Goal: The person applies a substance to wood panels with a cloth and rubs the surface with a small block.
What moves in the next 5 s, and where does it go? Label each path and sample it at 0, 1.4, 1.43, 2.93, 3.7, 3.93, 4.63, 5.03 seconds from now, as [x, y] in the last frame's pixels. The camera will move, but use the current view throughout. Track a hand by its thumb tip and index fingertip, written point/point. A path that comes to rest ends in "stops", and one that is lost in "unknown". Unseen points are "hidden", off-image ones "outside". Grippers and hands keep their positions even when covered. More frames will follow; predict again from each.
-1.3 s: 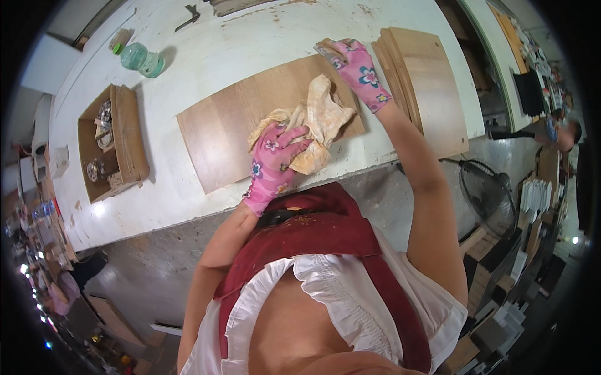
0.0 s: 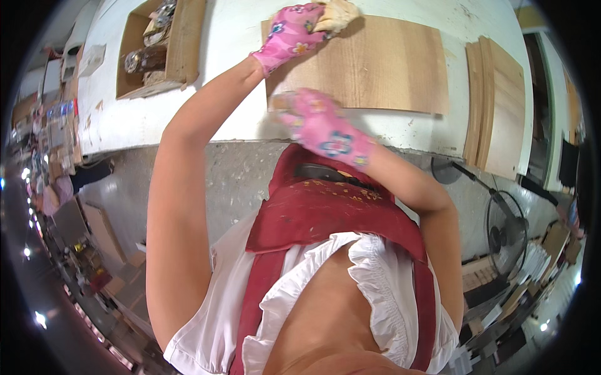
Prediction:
stained cream cloth: [336, 16] [432, 126] [431, 125] [392, 57] [446, 75] [428, 129] [263, 29] [259, 111]
small sanding block: [280, 103] [470, 95] [473, 89] [424, 23] [350, 115] [344, 119] [365, 105] [399, 91]
wood panel with two holes: [357, 64] [356, 63] [356, 63] [343, 64] [351, 59] [347, 58] [350, 64] [346, 57]
left hand: [323, 34]/[330, 17] [399, 126]/[422, 138] [396, 127]/[419, 140] [366, 81]/[387, 63] [424, 85]/[445, 74] [413, 108]/[438, 105] [264, 63]/[257, 41] [245, 133]/[243, 113]
right hand: [292, 122]/[286, 112] [476, 102]/[469, 89] [476, 97]/[471, 84] [429, 27]/[428, 15] [357, 132]/[352, 103] [353, 136]/[346, 108] [367, 115]/[368, 92] [406, 86]/[402, 70]

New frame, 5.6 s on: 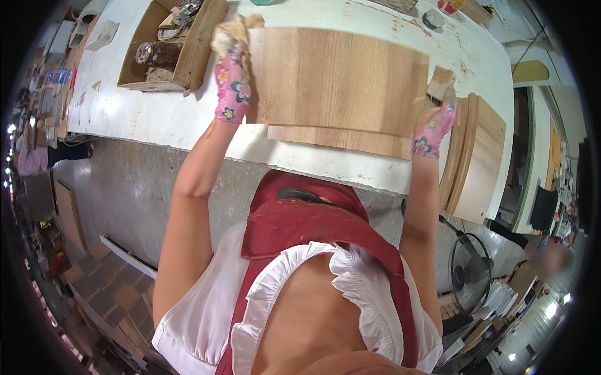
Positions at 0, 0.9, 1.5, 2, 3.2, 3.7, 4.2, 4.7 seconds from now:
stained cream cloth: [232, 34] [270, 55] [378, 130] [379, 111] [378, 126] [375, 126] [330, 51] [331, 48]
small sanding block: [439, 83] [429, 106] [373, 80] [257, 116] [423, 76] [418, 152] [412, 157] [248, 125]
wood panel with two holes: [333, 81] [347, 107] [339, 100] [339, 100] [339, 100] [339, 100] [348, 105] [352, 103]
left hand: [240, 42]/[245, 45] [269, 87]/[268, 66] [347, 153]/[382, 140] [352, 159]/[372, 128] [335, 146]/[370, 136] [336, 143]/[366, 132] [327, 74]/[326, 54] [322, 73]/[324, 59]
right hand: [451, 92]/[445, 85] [435, 116]/[435, 101] [380, 92]/[373, 72] [271, 118]/[254, 109] [427, 81]/[428, 70] [420, 171]/[422, 154] [420, 164]/[420, 150] [250, 146]/[248, 139]

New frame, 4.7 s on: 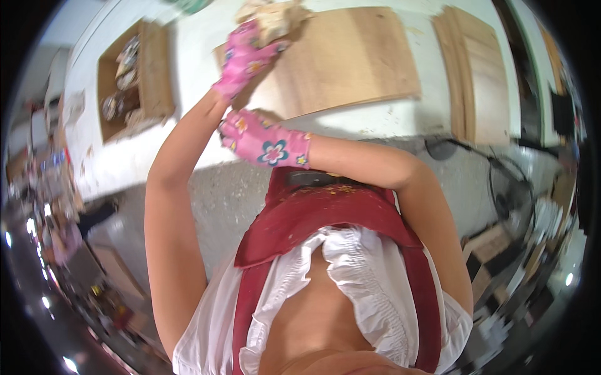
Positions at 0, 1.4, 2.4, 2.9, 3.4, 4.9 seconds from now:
stained cream cloth: [275, 18] [415, 105] [395, 108] [349, 109] [339, 135] [406, 93]
small sanding block: [228, 127] [408, 26] [393, 29] [304, 39] [245, 60] [416, 29]
left hand: [278, 46]/[273, 31] [379, 112]/[400, 119] [386, 116]/[402, 118] [330, 133]/[349, 128] [328, 132]/[349, 125] [387, 119]/[404, 103]
right hand: [238, 146]/[234, 140] [418, 35]/[414, 17] [394, 40]/[386, 25] [309, 42]/[298, 37] [257, 69]/[245, 58] [421, 37]/[421, 25]

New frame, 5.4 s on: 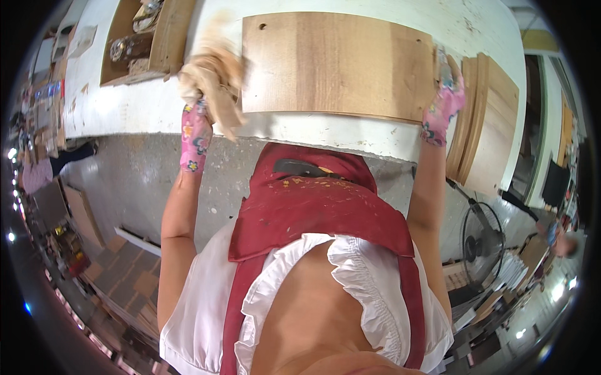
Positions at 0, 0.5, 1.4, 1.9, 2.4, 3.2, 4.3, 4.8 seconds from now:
stained cream cloth: [214, 80] [211, 60] [490, 137] [491, 154] [362, 59] [379, 104] [385, 82] [378, 98]
small sanding block: [441, 66] [418, 115] [470, 213] [477, 199] [475, 132] [255, 28] [253, 73] [369, 30]
wood panel with two holes: [340, 64] [329, 78] [481, 156] [481, 136] [499, 129] [499, 121] stops
left hand: [208, 99]/[216, 93] [214, 69]/[215, 65] [471, 135]/[486, 132] [462, 151]/[485, 155] [346, 109]/[358, 72] [364, 119]/[382, 110] [366, 116]/[378, 105] [350, 126]/[374, 111]
right hand: [442, 71]/[449, 58] [415, 134]/[425, 119] [472, 222]/[474, 210] [478, 207]/[480, 198] [489, 140]/[481, 118] [265, 36]/[254, 27] [264, 78]/[251, 64] [371, 39]/[362, 26]

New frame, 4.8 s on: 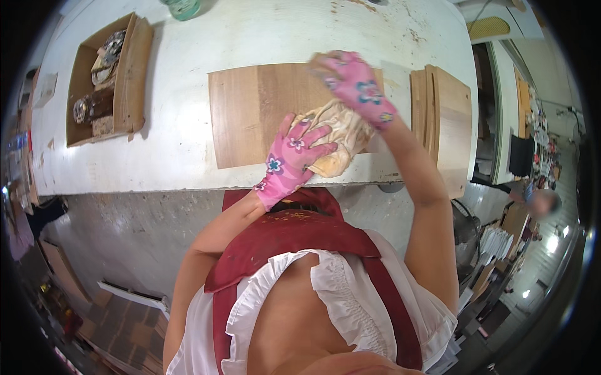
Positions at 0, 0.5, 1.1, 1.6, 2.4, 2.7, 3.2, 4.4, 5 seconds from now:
stained cream cloth: [336, 134] [310, 58] [299, 64] [298, 63] [291, 61] [289, 60] [363, 83] [225, 144] [190, 72]
small sanding block: [321, 67] [375, 64] [384, 176] [379, 153] [245, 158] [400, 158] [386, 142] [355, 86] [375, 101]
left hand: [313, 164]/[334, 147] [289, 104]/[288, 69] [297, 99]/[292, 67] [292, 90]/[288, 63] [269, 81]/[280, 55] [269, 84]/[277, 60] [342, 109]/[357, 92] [202, 152]/[215, 132] [190, 81]/[196, 75]
right hand: [324, 77]/[314, 64] [381, 71]/[381, 57] [390, 184]/[387, 168] [376, 173]/[382, 155] [256, 175]/[245, 162] [392, 169]/[398, 156] [396, 152]/[390, 140] [362, 97]/[368, 75] [372, 114]/[383, 96]

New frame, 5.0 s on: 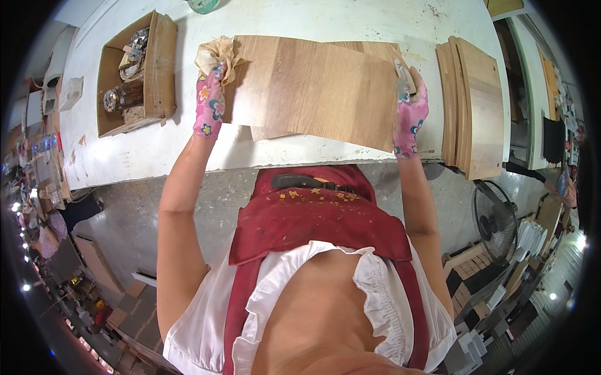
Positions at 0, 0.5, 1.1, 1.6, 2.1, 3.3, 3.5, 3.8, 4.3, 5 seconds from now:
stained cream cloth: [218, 58] [211, 67] [202, 95] [302, 87] [346, 89] [346, 106] [348, 105] [346, 106] [320, 89] [301, 49]
small sanding block: [403, 73] [391, 26] [419, 55] [417, 69] [234, 147] [388, 48] [410, 53] [391, 64] [415, 144] [226, 145]
wood panel with two holes: [315, 89] [314, 71] [316, 92] [320, 92] [313, 92] stops
left hand: [219, 65]/[224, 60] [215, 79]/[216, 74] [219, 108]/[212, 101] [296, 129]/[294, 106] [336, 141]/[343, 116] [323, 144]/[342, 125] [323, 144]/[340, 124] [329, 132]/[335, 122] [300, 112]/[297, 77] [301, 69]/[301, 45]
right hand: [401, 86]/[410, 68] [403, 33]/[404, 22] [440, 91]/[434, 72] [418, 84]/[414, 68] [259, 145]/[236, 143] [402, 60]/[386, 44] [417, 63]/[408, 45] [396, 77]/[397, 58] [421, 165]/[421, 141] [240, 158]/[232, 153]

